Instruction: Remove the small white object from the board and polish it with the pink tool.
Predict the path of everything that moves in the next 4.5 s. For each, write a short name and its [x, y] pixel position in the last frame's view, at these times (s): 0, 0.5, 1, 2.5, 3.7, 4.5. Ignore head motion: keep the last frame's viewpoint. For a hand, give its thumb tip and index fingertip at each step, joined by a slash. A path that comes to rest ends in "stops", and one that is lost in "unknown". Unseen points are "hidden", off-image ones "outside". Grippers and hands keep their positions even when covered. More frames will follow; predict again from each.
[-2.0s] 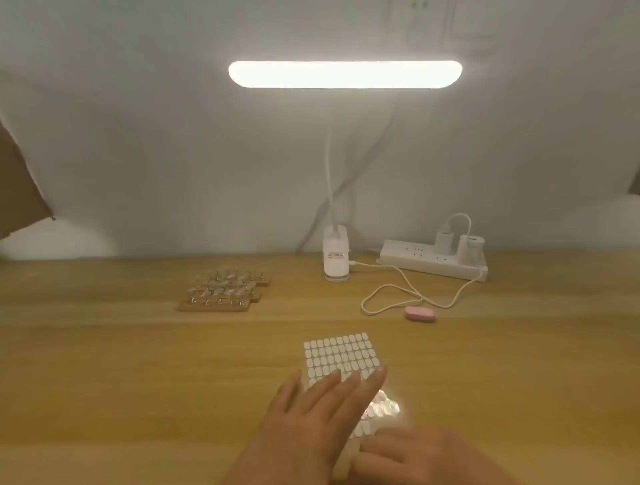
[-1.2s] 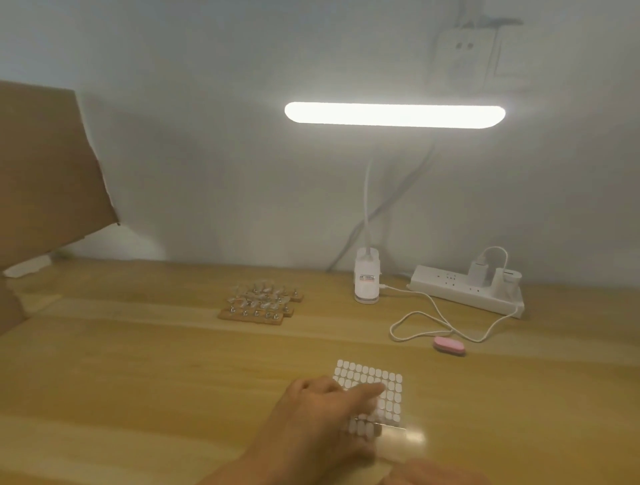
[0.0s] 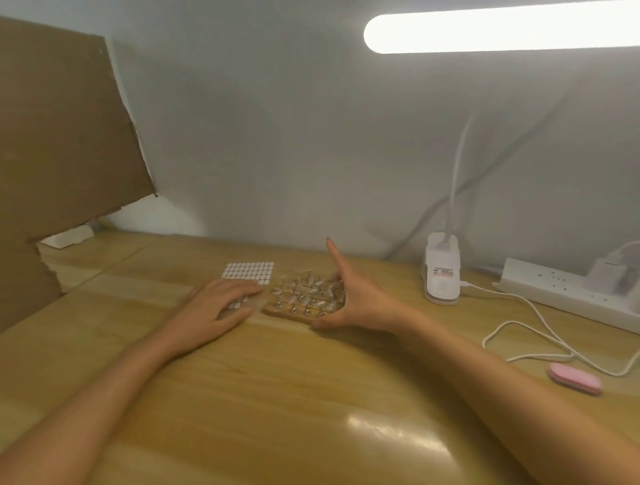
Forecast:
sheet of white adhesive tabs: [246, 278] [353, 288] [390, 308] stops
set of wooden nail-stand boards: [305, 298] [462, 432] [520, 410] stops
pink nail buffer: [574, 378] [574, 378] [574, 378] [590, 388] [545, 461] [548, 440]
white nail tip on metal holder: hidden [412, 438] [445, 436] [449, 400] hidden hidden
white nail tip on metal holder: hidden [469, 472] [524, 466] [524, 466] hidden hidden
left hand: [253, 307]/[264, 287] [347, 316]/[368, 297] [448, 450]/[413, 344] [446, 408]/[456, 353] [537, 449]/[517, 349] [532, 443]/[510, 348]
right hand: [307, 324]/[328, 234] [471, 480]/[467, 312] [596, 411]/[579, 310] [607, 382]/[570, 341] [557, 458]/[538, 437] [554, 460]/[537, 430]

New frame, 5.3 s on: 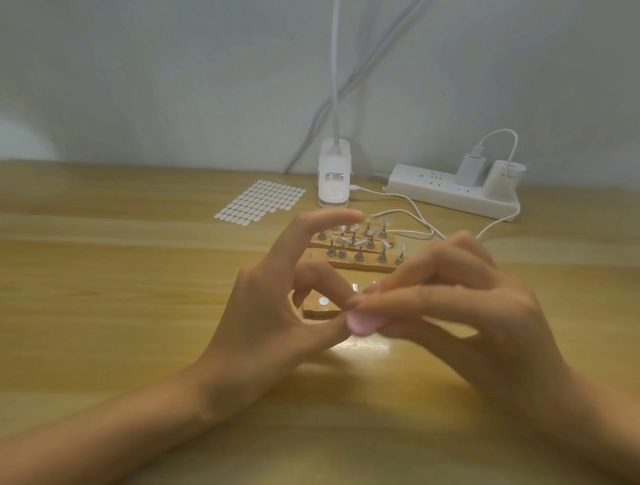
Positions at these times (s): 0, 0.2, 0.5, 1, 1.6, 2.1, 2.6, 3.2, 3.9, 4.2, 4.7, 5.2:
pink nail buffer: [368, 322] [377, 302] [368, 317] [382, 292] [361, 326] [383, 283] [376, 302] [395, 272] [398, 278] [402, 276] [393, 293] [386, 300]
left hand: [383, 300]/[364, 203] [381, 300]/[357, 190] [380, 297]/[355, 205] [388, 299]/[362, 217] [389, 304]/[370, 217] [387, 293]/[361, 209] [391, 297]/[361, 225] [388, 298]/[358, 227] [377, 302]/[363, 213] [375, 308]/[365, 220] [373, 310]/[367, 221] [381, 302]/[367, 218]
right hand: [376, 312]/[359, 292] [380, 304]/[363, 284] [381, 308]/[364, 286] [378, 303]/[370, 278] [372, 316]/[359, 294] [384, 290]/[375, 264] [376, 300]/[372, 281] [389, 284]/[389, 267] [393, 287]/[390, 271] [395, 283]/[389, 265] [388, 297]/[380, 272] [385, 299]/[376, 278]

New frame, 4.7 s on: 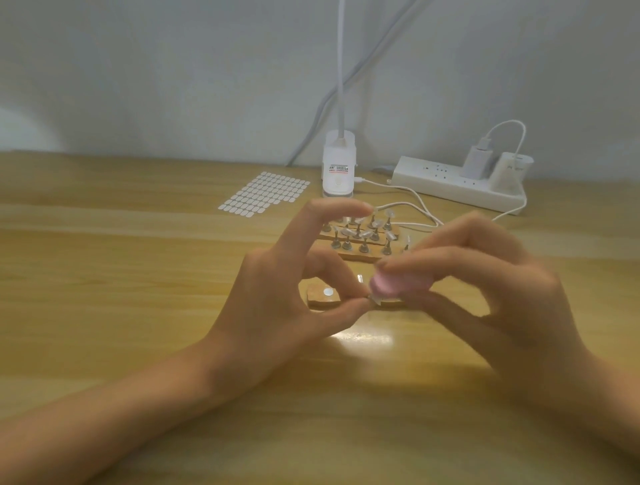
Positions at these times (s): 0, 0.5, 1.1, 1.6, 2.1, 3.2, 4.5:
pink nail buffer: [399, 283] [391, 290] [392, 278] [438, 238] [437, 234] [396, 324] [387, 296]
white nail tip on metal holder: [374, 299] [372, 297] [369, 295] [326, 279] [325, 271] [325, 271] hidden
white nail tip on metal holder: [360, 279] [360, 279] [360, 279] [360, 279] [360, 279] [375, 287] hidden
left hand: [378, 301]/[373, 211] [386, 292]/[374, 207] [387, 287]/[367, 212] [339, 291]/[340, 233] [340, 290]/[349, 221] [372, 285]/[374, 203] [392, 295]/[373, 217]
right hand: [394, 287]/[386, 262] [390, 289]/[381, 268] [391, 285]/[387, 272] [438, 242]/[437, 229] [444, 239]/[433, 228] [397, 318]/[392, 288] [392, 295]/[380, 273]

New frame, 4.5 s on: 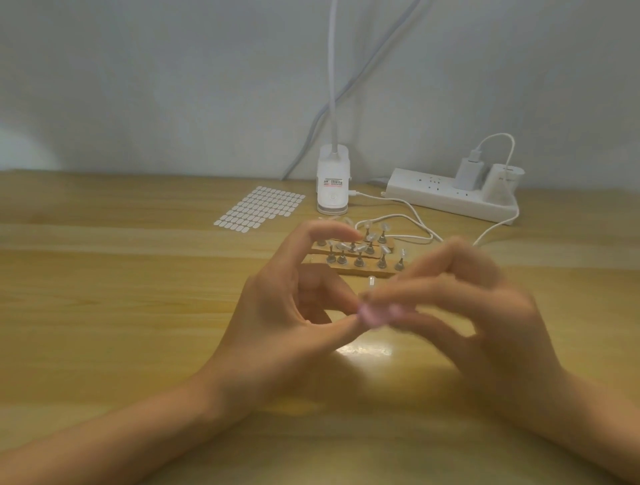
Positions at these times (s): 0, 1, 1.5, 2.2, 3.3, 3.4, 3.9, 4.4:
pink nail buffer: [381, 313] [376, 318] [387, 292] [389, 287] [377, 310] [383, 301] [363, 344] [410, 276]
white nail tip on metal holder: hidden hidden hidden [376, 307] hidden hidden hidden [363, 292]
left hand: [385, 312]/[365, 234] [384, 310]/[365, 239] [379, 310]/[362, 234] [382, 310]/[360, 235] [386, 311]/[363, 240] [385, 310]/[362, 239] [387, 311]/[364, 247] [368, 294]/[351, 228]
right hand: [386, 312]/[373, 290] [386, 310]/[372, 283] [386, 304]/[375, 277] [381, 306]/[376, 278] [378, 308]/[371, 288] [380, 303]/[371, 283] [373, 315]/[360, 296] [411, 284]/[400, 262]

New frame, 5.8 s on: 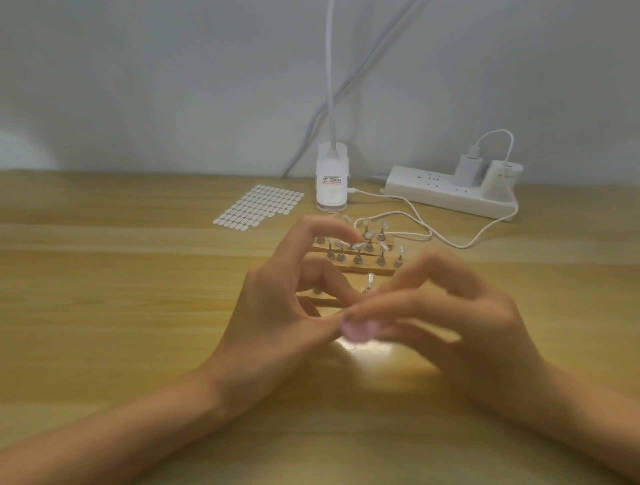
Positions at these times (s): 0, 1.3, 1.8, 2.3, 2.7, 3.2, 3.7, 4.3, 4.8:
pink nail buffer: [363, 329] [375, 310] [381, 291] [384, 291] [367, 316] [363, 328] [380, 297] [385, 283] [375, 305]
left hand: [388, 305]/[362, 236] [379, 298]/[360, 233] [379, 299]/[357, 236] [378, 297]/[362, 218] [384, 299]/[368, 216] [377, 304]/[365, 200] [374, 297]/[342, 201] [376, 296]/[357, 210] [384, 299]/[364, 216]
right hand: [375, 312]/[357, 298] [387, 294]/[376, 269] [382, 298]/[372, 268] [390, 295]/[376, 270] [378, 305]/[365, 281] [374, 316]/[358, 293] [383, 299]/[373, 270] [380, 295]/[372, 267] [373, 306]/[365, 278]

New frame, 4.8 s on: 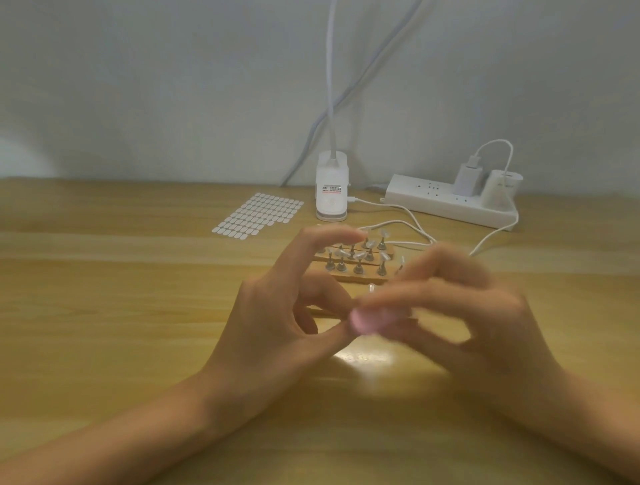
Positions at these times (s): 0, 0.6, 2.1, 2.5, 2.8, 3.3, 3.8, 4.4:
pink nail buffer: [377, 318] [389, 288] [379, 313] [373, 326] [379, 311] [385, 297] [384, 298] [381, 306]
left hand: [386, 311]/[366, 226] [380, 308]/[359, 229] [390, 319]/[374, 245] [388, 310]/[373, 239] stops
right hand: [375, 318]/[366, 290] [383, 305]/[376, 275] [387, 313]/[372, 284] [378, 318]/[366, 290] [378, 317]/[368, 285] [381, 312]/[373, 281] [380, 310]/[370, 287] [384, 309]/[368, 288]

